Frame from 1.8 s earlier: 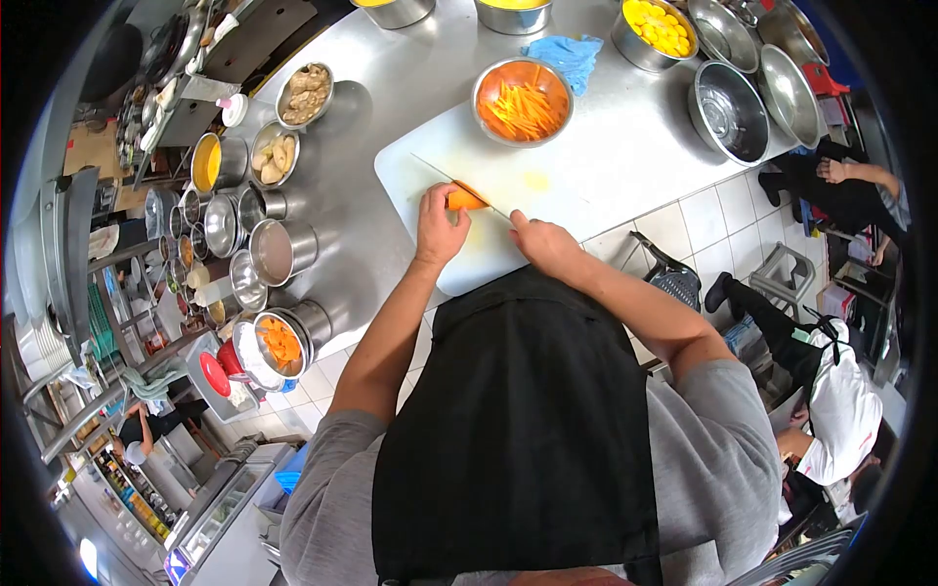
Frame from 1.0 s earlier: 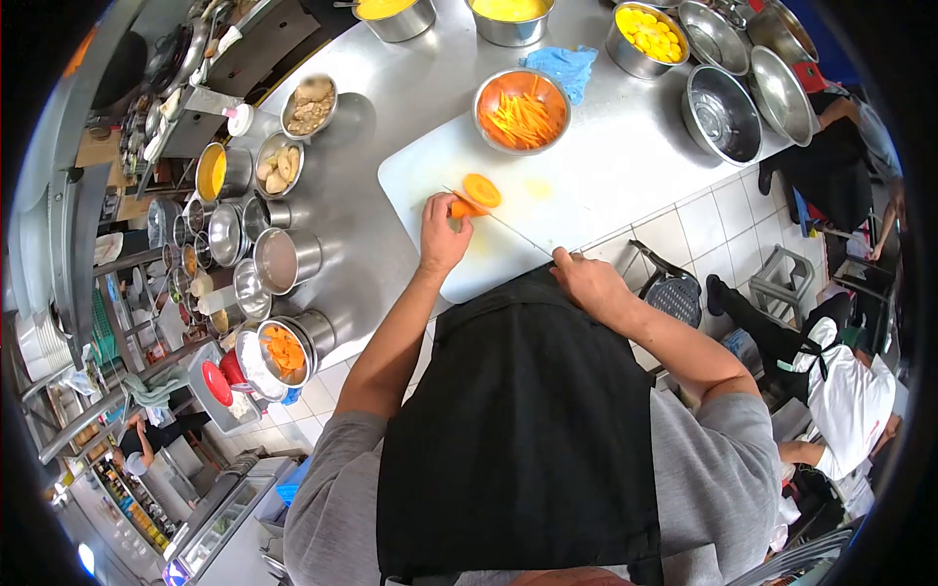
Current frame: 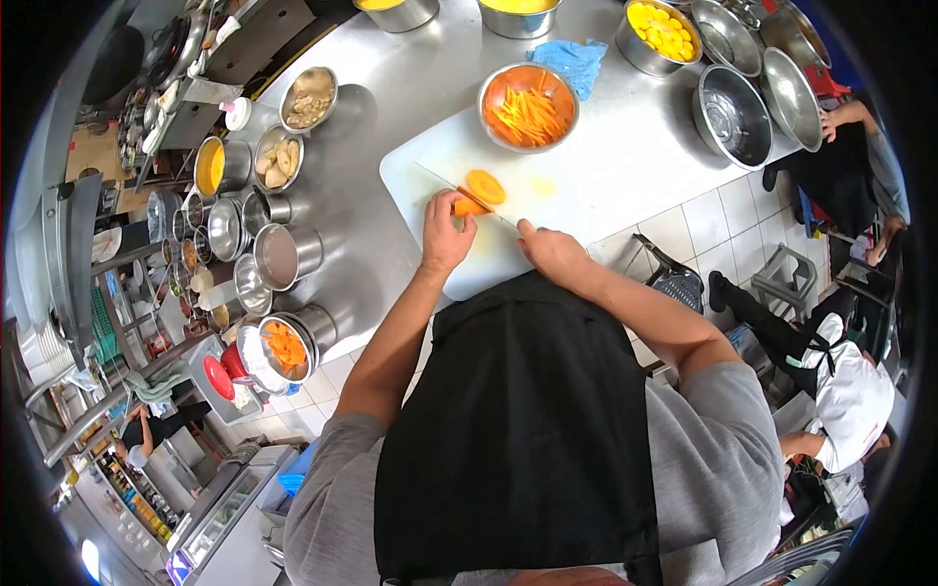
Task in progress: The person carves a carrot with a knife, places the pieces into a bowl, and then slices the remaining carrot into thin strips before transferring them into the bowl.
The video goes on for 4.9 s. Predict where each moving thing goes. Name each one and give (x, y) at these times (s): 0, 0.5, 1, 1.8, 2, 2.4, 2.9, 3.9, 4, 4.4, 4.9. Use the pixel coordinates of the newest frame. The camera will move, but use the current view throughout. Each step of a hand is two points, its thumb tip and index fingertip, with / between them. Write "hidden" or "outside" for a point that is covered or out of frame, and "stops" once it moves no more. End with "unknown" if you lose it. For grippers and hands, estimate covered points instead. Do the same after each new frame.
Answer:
kitchen knife: (481, 202) (489, 214) (507, 226) (474, 201) (476, 203) (501, 224) (503, 224) (465, 197) (466, 196) (494, 223) (496, 223)
right hand: (523, 244)/(530, 238) (536, 258)/(546, 248) (557, 274)/(566, 264) (516, 238)/(521, 231) (517, 242)/(524, 233) (550, 272)/(561, 261) (552, 272)/(561, 262) (504, 233)/(510, 223) (506, 234)/(512, 224) (542, 269)/(553, 258) (544, 271)/(554, 261)

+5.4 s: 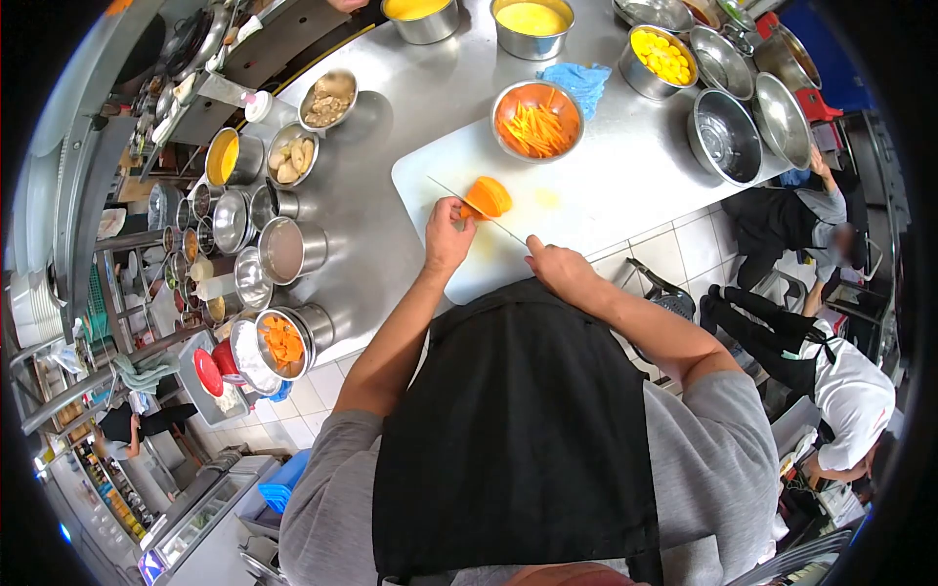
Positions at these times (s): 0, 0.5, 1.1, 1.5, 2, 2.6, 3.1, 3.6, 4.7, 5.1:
kitchen knife: (490, 218) (475, 206) (499, 217) (507, 230) (507, 229) (489, 217) (478, 211) (498, 223) (491, 221) (477, 212)
right hand: (530, 261)/(539, 253) (511, 243)/(516, 237) (540, 264)/(551, 255) (550, 277)/(562, 266) (551, 278)/(561, 267) (526, 260)/(535, 251) (514, 249)/(520, 240) (540, 269)/(551, 259) (527, 262)/(536, 251) (512, 248)/(519, 238)

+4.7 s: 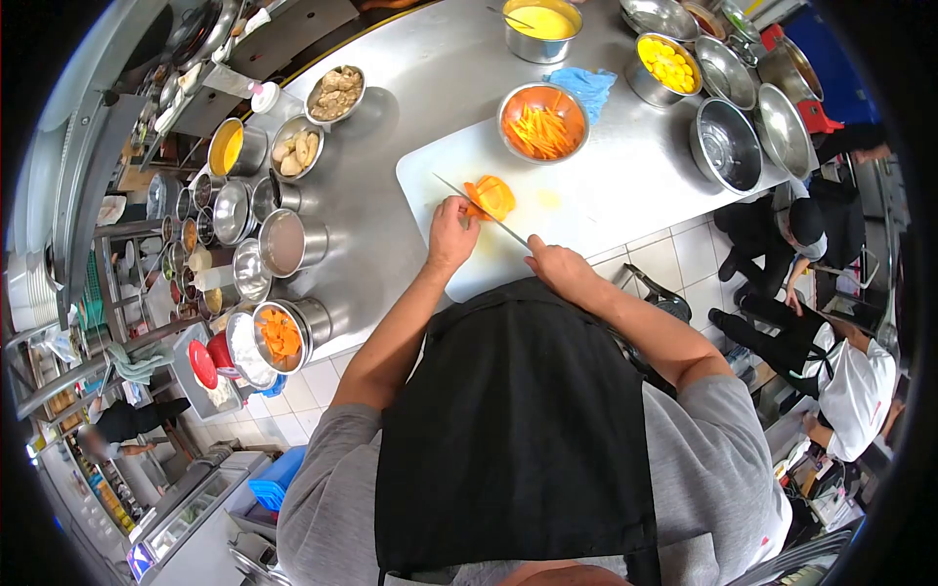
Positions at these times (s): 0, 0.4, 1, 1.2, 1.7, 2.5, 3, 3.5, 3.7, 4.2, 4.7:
kitchen knife: (494, 220) (480, 211) (501, 220) (506, 227) (498, 222) (471, 201) (498, 222) (503, 227) (494, 220) (477, 208) (472, 202)
right hand: (529, 262)/(538, 252) (514, 247)/(521, 238) (541, 263)/(553, 255) (549, 272)/(560, 264) (537, 267)/(548, 258) (503, 239)/(511, 227) (540, 266)/(552, 257) (544, 271)/(555, 263) (535, 266)/(545, 257) (513, 248)/(521, 239) (503, 240)/(512, 229)

